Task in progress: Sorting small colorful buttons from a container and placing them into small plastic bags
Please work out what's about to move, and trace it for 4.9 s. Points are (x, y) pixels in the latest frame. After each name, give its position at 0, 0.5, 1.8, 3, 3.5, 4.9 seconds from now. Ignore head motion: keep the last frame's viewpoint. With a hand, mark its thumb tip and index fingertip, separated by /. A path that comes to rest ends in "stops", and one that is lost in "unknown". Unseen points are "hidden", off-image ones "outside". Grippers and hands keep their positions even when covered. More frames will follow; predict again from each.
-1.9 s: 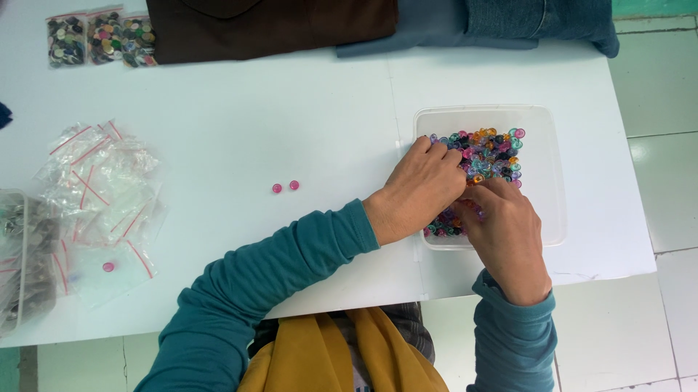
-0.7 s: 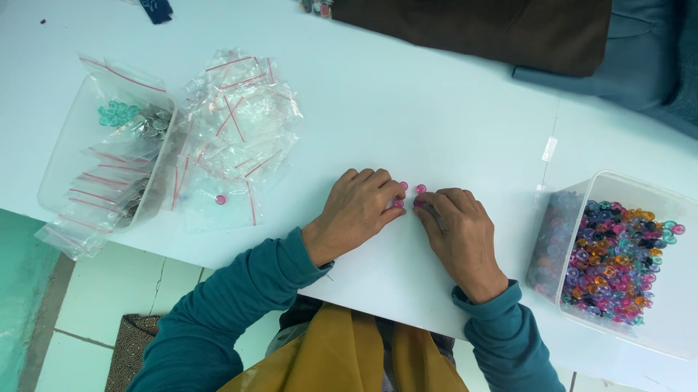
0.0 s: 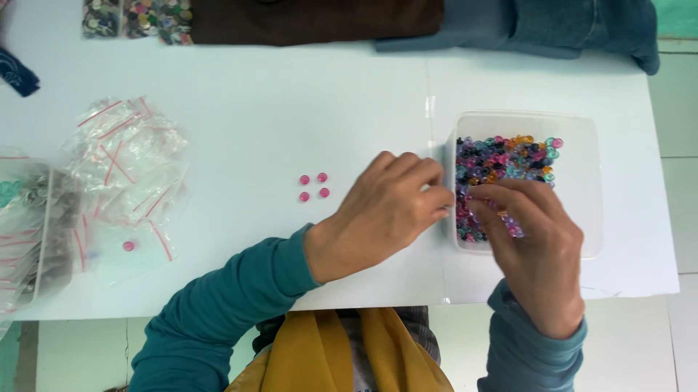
left hand: (443, 207)/(441, 204) (466, 194)/(470, 195) (298, 218)/(296, 209) (460, 195)/(466, 211) (485, 183)/(483, 192) (297, 234)/(291, 232)
right hand: (474, 203)/(476, 190) (523, 204)/(524, 192) (327, 211)/(323, 206) (537, 205)/(535, 192) (527, 206)/(512, 190) (322, 233)/(320, 227)

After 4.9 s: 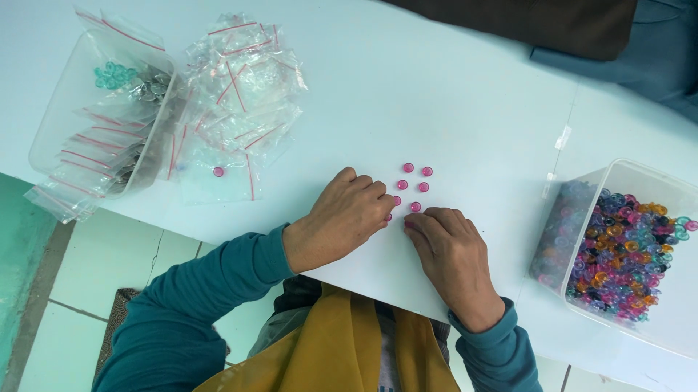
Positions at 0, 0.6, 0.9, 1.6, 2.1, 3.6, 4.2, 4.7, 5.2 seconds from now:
pink button: (388, 217) hidden hidden (393, 203) stops
pink button: (409, 222) hidden hidden hidden hidden (414, 207) stops
pink button: hidden hidden hidden hidden (528, 184) (386, 219) stops
pink button: hidden hidden hidden hidden (587, 237) hidden (407, 224) stops
pink button: hidden hidden hidden hidden hidden hidden hidden (485, 248) (377, 237)
pink button: hidden hidden hidden hidden hidden hidden hidden (552, 287) (399, 242)
left hand: (383, 219)/(379, 215) (533, 260)/(515, 255) (620, 266)/(610, 273) (605, 253)/(592, 266) (524, 174)/(501, 183) (630, 249)/(635, 256) (603, 248)/(605, 256) (480, 233)/(468, 240) (377, 236)/(376, 229)
right hand: (413, 227)/(411, 221) (589, 290)/(598, 279) (633, 295)/(639, 277) (633, 282)/(631, 271) (605, 245)/(612, 242) (683, 280)/(691, 266) (658, 269)/(648, 248) (552, 296)/(567, 287) (402, 251)/(402, 238)

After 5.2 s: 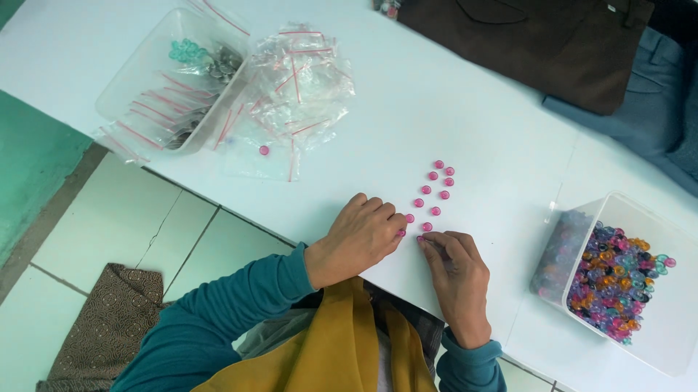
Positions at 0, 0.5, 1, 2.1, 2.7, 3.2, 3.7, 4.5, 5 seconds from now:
small clear zip bag with red seal: (264, 157) (264, 157) (261, 156) (423, 151) (456, 134) (457, 140) (456, 149) (452, 122) (452, 129)
pink button: (438, 164) (438, 164) (438, 164) (438, 164) hidden hidden hidden (438, 161) (459, 152)
left hand: (402, 230)/(400, 224) (334, 221)/(338, 217) (263, 218)/(265, 215) (424, 150)/(420, 149) (455, 134)/(450, 127) (461, 162)/(475, 115) (471, 167)/(479, 128) (467, 149)/(469, 108) (464, 155)/(468, 114)
right hand: (424, 246)/(424, 235) (380, 227)/(381, 215) (280, 174)/(308, 168) (457, 153)/(462, 144) (455, 144)/(467, 135) (458, 154)/(465, 155) (458, 154)/(467, 137) (433, 167)/(442, 158) (451, 161)/(452, 163)

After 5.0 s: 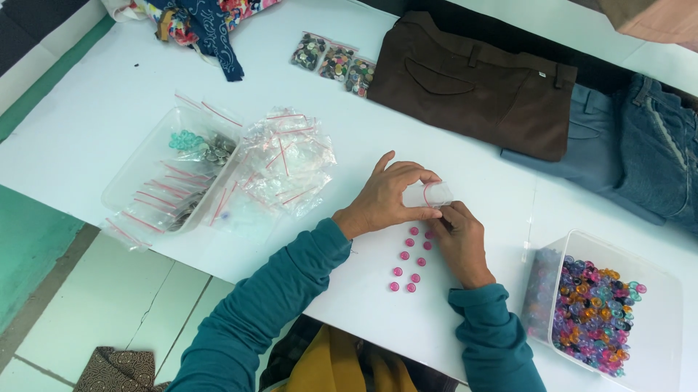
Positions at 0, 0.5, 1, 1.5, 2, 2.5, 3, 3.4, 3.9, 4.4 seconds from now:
small clear zip bag with red seal: (426, 195) (428, 203) (429, 201) (420, 183) (423, 192) (427, 200) (425, 189) (419, 176) (423, 184) (426, 191)
pink button: (436, 211) (456, 202) hidden hidden hidden hidden hidden hidden hidden hidden
pink button: (415, 231) (415, 231) (415, 231) (416, 228) (442, 206) hidden hidden hidden hidden hidden
pink button: (413, 231) (413, 231) (413, 231) (413, 231) (413, 231) (413, 231) (413, 231) (414, 240) (452, 202) (451, 193)
pink button: (428, 245) (428, 245) (428, 245) (428, 245) (428, 245) (428, 245) (428, 245) (422, 246) (459, 205) (464, 201)
left hand: (440, 216)/(438, 180) (441, 225)/(439, 187) (442, 222)/(441, 183) (433, 202)/(429, 163) (435, 210)/(432, 172) (436, 218)/(437, 181) (439, 211)/(437, 172) (434, 196)/(430, 157) (436, 206)/(434, 166) (438, 214)/(438, 175)
right hand: (431, 217)/(432, 219) (456, 209)/(463, 195) (462, 205)/(465, 193) (421, 229)/(422, 218) (445, 210)/(446, 200) (456, 206)/(456, 196) (459, 205)/(458, 196) (420, 244)/(417, 229) (452, 207)/(455, 193) (453, 198)/(456, 184)

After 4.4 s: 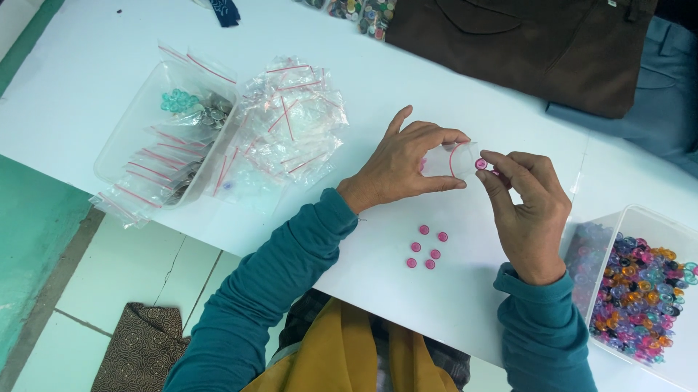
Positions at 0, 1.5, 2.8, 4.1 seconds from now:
small clear zip bag with red seal: (449, 160) (449, 156) (451, 165) (456, 177)
pink button: (424, 230) (437, 222) hidden hidden
pink button: (443, 236) (446, 223) hidden hidden
pink button: (435, 254) (435, 254) (435, 254) (486, 188)
pink button: (430, 264) (430, 264) (430, 264) (495, 193)
left hand: (463, 188)/(467, 141) (462, 183)/(462, 139) (465, 190)/(466, 148) (470, 203)/(472, 159)
right hand: (483, 171)/(488, 154) (436, 228)/(429, 219) (498, 189)/(501, 174) (485, 193)/(488, 179)

